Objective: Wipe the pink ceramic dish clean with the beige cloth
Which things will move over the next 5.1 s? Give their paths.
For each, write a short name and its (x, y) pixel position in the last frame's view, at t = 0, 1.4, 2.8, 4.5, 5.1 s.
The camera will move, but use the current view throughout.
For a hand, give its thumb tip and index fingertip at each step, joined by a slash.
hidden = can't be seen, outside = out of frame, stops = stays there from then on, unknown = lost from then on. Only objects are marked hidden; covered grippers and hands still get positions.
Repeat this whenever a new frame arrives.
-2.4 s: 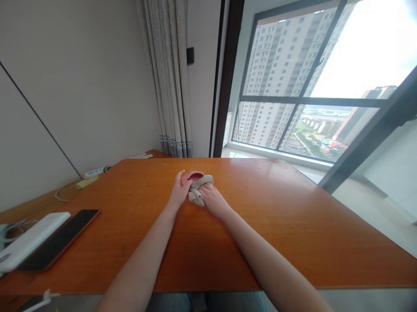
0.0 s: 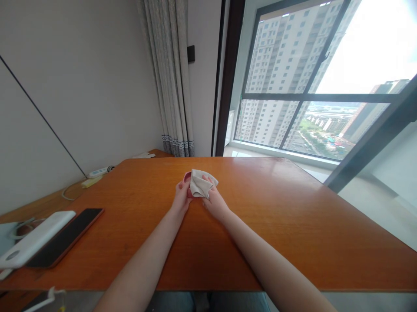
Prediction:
pink ceramic dish: (190, 183) (204, 192) (202, 185) (198, 180) (201, 179)
beige cloth: (203, 183) (212, 182) (213, 179) hidden (216, 182)
left hand: (192, 179)/(189, 178) (200, 181)/(207, 180) (205, 185)/(199, 175) (192, 176)/(192, 174) (203, 183)/(191, 174)
right hand: (202, 196)/(198, 180) (215, 189)/(209, 187) (215, 188)/(209, 184) unknown

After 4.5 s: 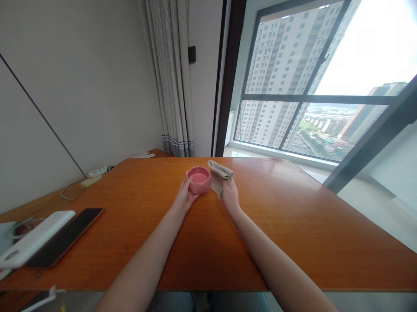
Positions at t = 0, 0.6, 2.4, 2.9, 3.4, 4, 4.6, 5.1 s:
pink ceramic dish: (199, 180) (202, 179) (211, 187) (209, 186) (207, 188) (204, 184) (207, 186) (200, 184)
beige cloth: hidden (216, 182) (223, 174) (224, 180) (221, 176) (220, 184) (223, 184) (214, 187)
left hand: (193, 177)/(193, 174) (204, 183)/(192, 174) (202, 180)/(209, 182) (206, 183)/(200, 179) (202, 182)/(202, 180) (197, 180)/(200, 178) (201, 181)/(198, 179) (192, 179)/(192, 180)

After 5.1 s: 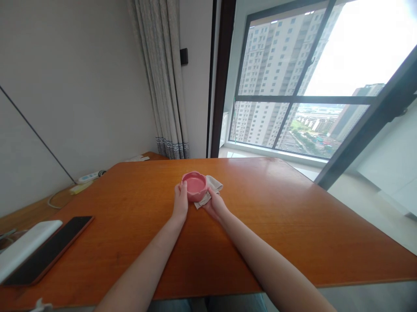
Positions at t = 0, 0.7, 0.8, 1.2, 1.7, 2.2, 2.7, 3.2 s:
pink ceramic dish: (195, 186) (193, 184) (197, 185) (207, 191) (206, 191) (200, 187) (206, 194) (187, 182)
beige cloth: (210, 189) (204, 199) (205, 200) (220, 192) (220, 190) (213, 193) (220, 188) (200, 204)
left hand: (187, 182)/(187, 183) (189, 183)/(183, 184) (196, 186)/(185, 184) (197, 184)/(197, 188) (202, 187)/(197, 184) (195, 184)/(193, 183) (201, 187)/(204, 185) (181, 182)/(178, 184)
right hand: (208, 186)/(205, 182) (206, 187)/(204, 183) (208, 187)/(205, 183) (214, 183)/(212, 182) (215, 184)/(212, 181) (211, 184)/(208, 181) (214, 183)/(210, 181) (212, 186)/(215, 192)

